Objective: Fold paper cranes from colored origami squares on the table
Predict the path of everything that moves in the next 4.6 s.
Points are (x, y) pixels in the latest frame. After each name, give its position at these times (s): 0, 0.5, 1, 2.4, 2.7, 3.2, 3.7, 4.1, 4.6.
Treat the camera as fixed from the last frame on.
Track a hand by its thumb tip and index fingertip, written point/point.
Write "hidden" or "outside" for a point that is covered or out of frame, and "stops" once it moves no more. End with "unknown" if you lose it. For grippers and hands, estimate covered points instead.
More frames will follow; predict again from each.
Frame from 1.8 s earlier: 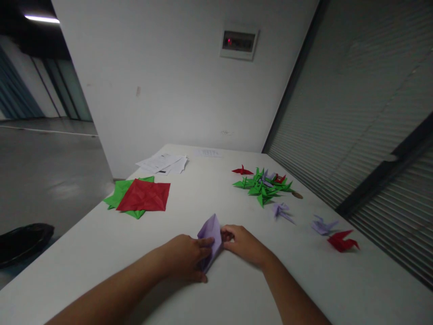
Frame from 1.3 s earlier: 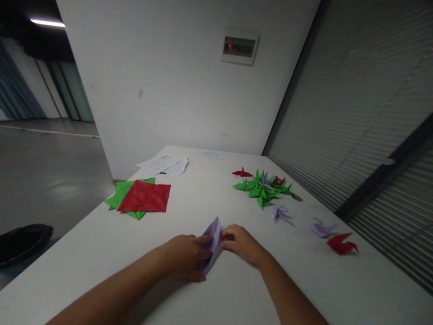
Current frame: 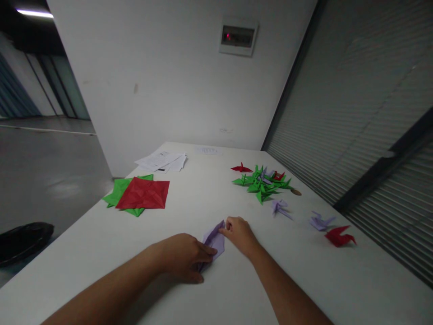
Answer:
left hand: (200, 285)/(216, 266) (200, 278)/(212, 266) (201, 284)/(211, 267) (205, 246)/(216, 239) (206, 253)/(217, 239) (207, 261)/(218, 238) (215, 260)/(216, 238) (212, 254)/(215, 231) (205, 251)/(213, 238)
right hand: (221, 230)/(227, 232) (221, 238)/(212, 241) (223, 235)/(213, 234) (224, 233)/(220, 229) (225, 232)/(221, 230) (220, 232)/(219, 224) (219, 230)/(213, 221) (215, 237)/(210, 223) (213, 241)/(210, 223)

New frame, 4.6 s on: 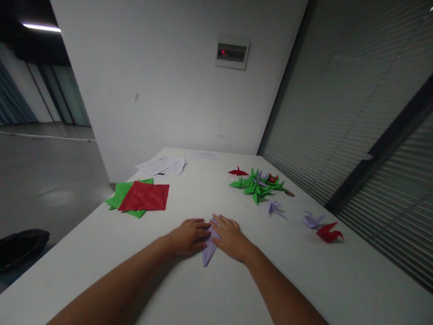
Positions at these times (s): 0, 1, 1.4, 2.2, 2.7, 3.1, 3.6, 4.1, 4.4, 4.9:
purple folded origami paper: (210, 241) (211, 231) (211, 230) (208, 223) (209, 223) (211, 227) (208, 223) stops
left hand: (205, 248)/(212, 236) (205, 234)/(211, 226) (206, 233)/(210, 219) (206, 219)/(203, 211) (208, 221)/(201, 217) (208, 225)/(202, 224) (207, 219)/(201, 221) (206, 222)/(202, 220) (206, 223)/(204, 222) (205, 220)/(200, 219)
right hand: (212, 238)/(209, 222) (215, 229)/(213, 223) (215, 231)/(213, 216) (216, 220)/(215, 211) (213, 219)/(217, 217) stops

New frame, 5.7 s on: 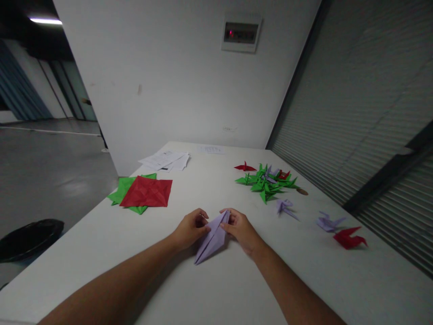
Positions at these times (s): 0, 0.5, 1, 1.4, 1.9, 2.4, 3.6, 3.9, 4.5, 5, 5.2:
purple folded origami paper: (214, 236) (213, 231) (207, 222) (208, 223) (209, 223) (212, 224) stops
left hand: (210, 229)/(207, 221) (212, 226)/(206, 220) (207, 218)/(201, 218) (208, 220)/(202, 219) (209, 221)/(200, 214) (207, 216)/(204, 215) (211, 221)/(201, 210) (211, 224)/(202, 215) (212, 223)/(206, 221) stops
right hand: (219, 224)/(220, 214) (218, 222)/(222, 221) (215, 228)/(215, 223) (215, 227)/(214, 223) (215, 226)/(215, 221) (218, 223)/(221, 218) (214, 224)/(215, 225) (217, 222)/(217, 222) (215, 222)/(217, 224) stops

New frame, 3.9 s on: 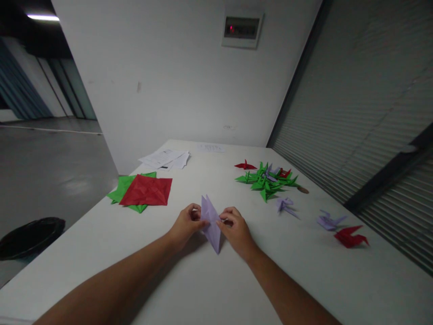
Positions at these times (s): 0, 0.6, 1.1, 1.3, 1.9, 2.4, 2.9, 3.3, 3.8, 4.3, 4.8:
purple folded origami paper: (210, 223) (211, 224) (211, 224) (211, 225) (212, 228) (212, 227) (213, 228) (212, 228) (210, 232) (209, 233) (212, 226)
right hand: (216, 220)/(217, 221) (215, 220)/(217, 222) (213, 224)/(218, 223) (213, 224)/(218, 224) (214, 224)/(221, 227) (216, 222)/(219, 223) (214, 223)/(220, 224) (213, 225)/(216, 226) (211, 227)/(217, 221) (209, 227)/(216, 233) (215, 219)/(221, 227)

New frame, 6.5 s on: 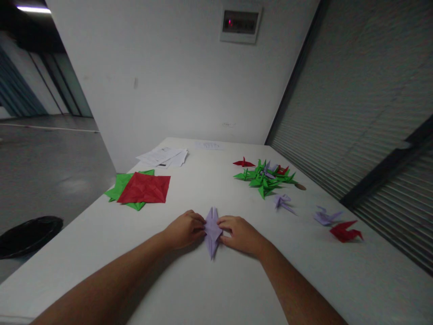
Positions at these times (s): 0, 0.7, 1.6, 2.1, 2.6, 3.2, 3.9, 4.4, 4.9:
left hand: (206, 233)/(209, 234) (202, 229)/(205, 225) (204, 241)/(211, 243) (207, 237)/(210, 238) (205, 239)/(211, 244) (204, 240)/(210, 248) (202, 239)/(211, 245) (202, 240)/(208, 249) (204, 239)/(211, 242)
right hand: (219, 237)/(214, 235) (218, 226)/(218, 231) (226, 235)/(215, 238) (223, 236)/(217, 238) (220, 234)/(215, 231) (217, 228)/(218, 229) (219, 228)/(222, 227) (224, 227)/(229, 223) (219, 233)/(212, 229)

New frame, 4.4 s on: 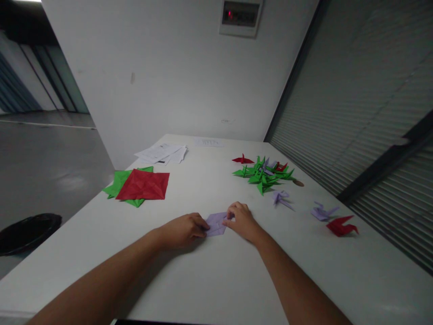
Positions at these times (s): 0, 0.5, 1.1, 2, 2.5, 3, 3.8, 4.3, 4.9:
left hand: (201, 235)/(207, 244) (204, 234)/(211, 237) (201, 238)/(206, 245) (206, 244)/(217, 238) (204, 234)/(211, 232) (203, 236)/(208, 238) (204, 249)/(216, 233) (204, 250)/(215, 238) (204, 249)/(213, 241)
right hand: (223, 223)/(228, 219) (219, 228)/(211, 225) (227, 222)/(217, 219) (215, 229)/(209, 228) (218, 237)/(210, 230) (218, 233)/(215, 231) (216, 227)/(220, 224) (226, 221)/(233, 216) (230, 218)/(227, 217)

